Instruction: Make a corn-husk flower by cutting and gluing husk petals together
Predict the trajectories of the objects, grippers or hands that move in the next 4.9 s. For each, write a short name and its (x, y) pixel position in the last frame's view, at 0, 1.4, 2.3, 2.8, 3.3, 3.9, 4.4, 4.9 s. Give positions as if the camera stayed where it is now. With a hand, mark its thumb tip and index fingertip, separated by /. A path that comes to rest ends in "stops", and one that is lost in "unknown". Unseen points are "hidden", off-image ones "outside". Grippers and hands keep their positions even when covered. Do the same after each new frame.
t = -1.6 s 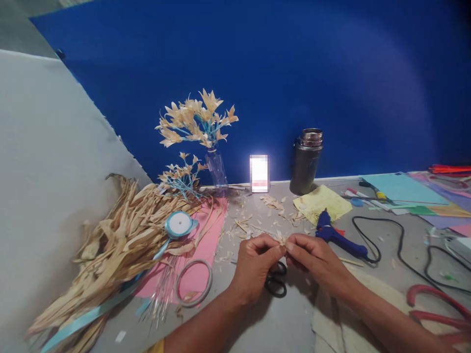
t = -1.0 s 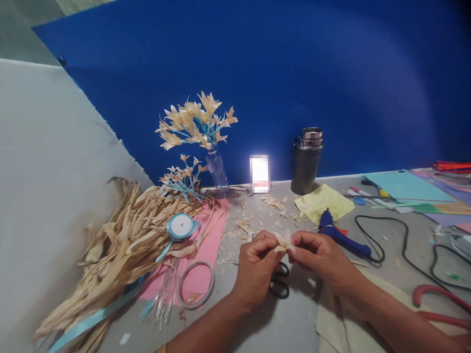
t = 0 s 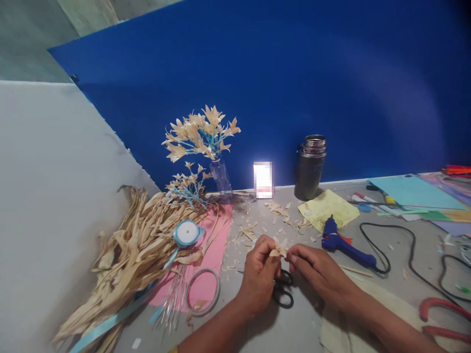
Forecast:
left hand: (283, 250)/(282, 263) (292, 259)/(286, 256) (290, 254)/(285, 265) (285, 255)/(287, 263) (290, 257)/(283, 261) (295, 261)/(281, 266) (290, 254)/(288, 264) (286, 256)/(285, 267)
right hand: (291, 256)/(291, 270) (289, 262)/(296, 271) (290, 256)/(292, 267) (294, 254)/(304, 274) (292, 260)/(289, 265) (292, 264)/(297, 273) (291, 258)/(289, 265) (287, 263)/(294, 276)

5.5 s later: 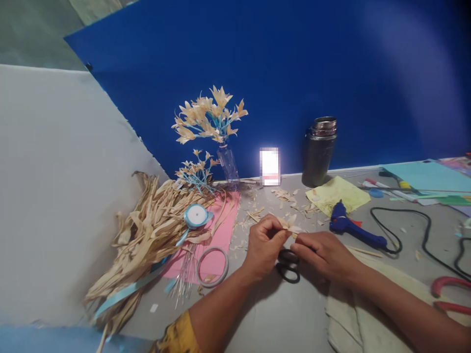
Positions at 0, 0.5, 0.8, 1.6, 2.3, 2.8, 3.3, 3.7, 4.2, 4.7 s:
small corn-husk flower: (289, 227) (286, 226) (286, 228) (299, 226) (287, 234) (290, 228) (222, 193) (129, 145) (288, 174) hidden
left hand: (292, 232)/(284, 238) (296, 232)/(280, 236) (297, 232)/(287, 235) (287, 223)/(283, 233) (302, 235)/(297, 237) (298, 232)/(286, 240) unknown
right hand: (291, 246)/(304, 261) (296, 237)/(301, 251) (294, 238)/(290, 240) (302, 228)/(306, 237) (293, 234)/(291, 243) (290, 237)/(295, 249) (290, 252)/(292, 262) (295, 256)/(303, 265) (292, 253)/(294, 259) (294, 250)/(300, 254)

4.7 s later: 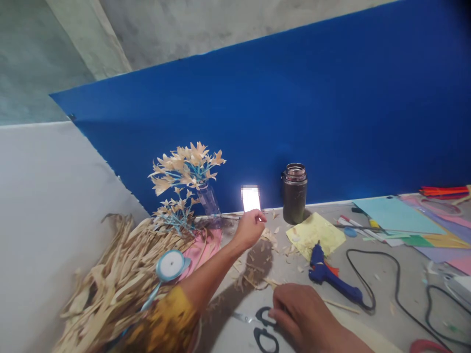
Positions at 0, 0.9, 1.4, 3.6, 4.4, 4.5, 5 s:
thin husk sliver: hidden (267, 331) (271, 342) (290, 295) (270, 278) (272, 284) (289, 263)
left hand: (262, 227)/(266, 224) (262, 321)/(264, 313) (268, 334)/(267, 331) (284, 284)/(286, 292) (266, 258)/(264, 261) (266, 263)/(262, 265) outside
right hand: (274, 311)/(280, 316) (273, 319)/(263, 325) (281, 331)/(279, 344) outside (299, 288)/(295, 291) (289, 281)/(287, 285) (288, 256)/(287, 261)

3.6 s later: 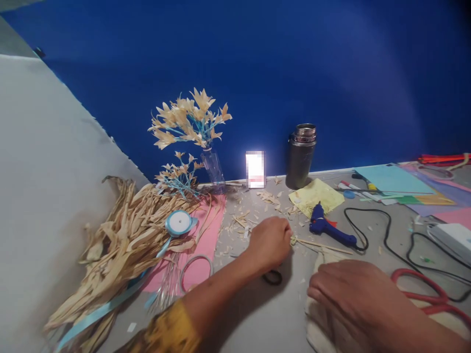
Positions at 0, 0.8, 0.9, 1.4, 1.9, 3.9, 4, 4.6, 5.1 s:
thin husk sliver: (294, 239) (275, 228) (277, 232) (296, 211) (271, 230) (286, 229) (281, 236) hidden hidden
left hand: (288, 231)/(290, 238) (271, 212)/(269, 215) (272, 215)/(268, 217) (244, 294)/(244, 295) (203, 306)/(218, 307) unknown
right hand: (313, 293)/(327, 304) (305, 230)/(299, 234) (296, 226)/(293, 230) (296, 204)/(293, 211) (283, 230)/(280, 234) (287, 213)/(288, 227) (276, 222)/(280, 236) (280, 227)/(278, 234) (276, 234)/(282, 247)

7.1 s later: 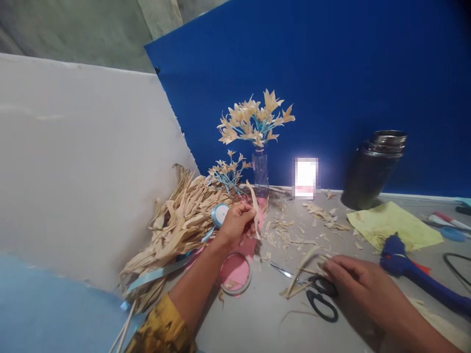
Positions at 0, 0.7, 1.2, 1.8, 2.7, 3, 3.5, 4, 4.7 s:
narrow yellowish husk strip: (303, 269) hidden hidden hidden hidden (307, 257) stops
long pale husk strip: (255, 209) (321, 264) (319, 272) (321, 276) (322, 282) (331, 279) (339, 266) (326, 282) (333, 294)
pale husk offcut: hidden hidden hidden hidden hidden (254, 227) (233, 180) hidden hidden
left hand: (257, 210)/(254, 217) (325, 275)/(316, 273) (318, 276)/(315, 282) (322, 269)/(314, 277) (332, 291)/(319, 290) (258, 209)/(251, 212) (234, 186)/(226, 192) (330, 256)/(328, 264) (326, 259)/(318, 266)
right hand: (322, 263)/(329, 282) (322, 270)/(326, 286) (325, 277)/(326, 294) (326, 278)/(331, 292) (330, 281)/(333, 294) (335, 271)/(335, 280) (332, 258)/(337, 275) (324, 269)/(321, 289) (321, 292)/(332, 307)

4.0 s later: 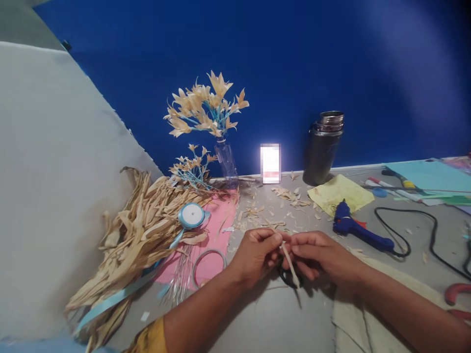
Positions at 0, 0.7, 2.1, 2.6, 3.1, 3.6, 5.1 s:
long pale husk strip: (288, 259) (294, 269) (276, 250) (293, 251) (319, 264) (284, 254) (286, 256)
left hand: (289, 234)/(291, 242) (285, 239)/(282, 246) (263, 221)/(252, 233) (269, 225)/(263, 238) (255, 219)/(253, 220) (268, 238)/(267, 256) (283, 252)/(293, 261)
right hand: (286, 247)/(286, 266) (284, 269)/(296, 279) (287, 269)/(297, 275) (301, 223)/(304, 228) (299, 236)/(293, 225) (283, 257)/(292, 263) (286, 255)/(288, 268)

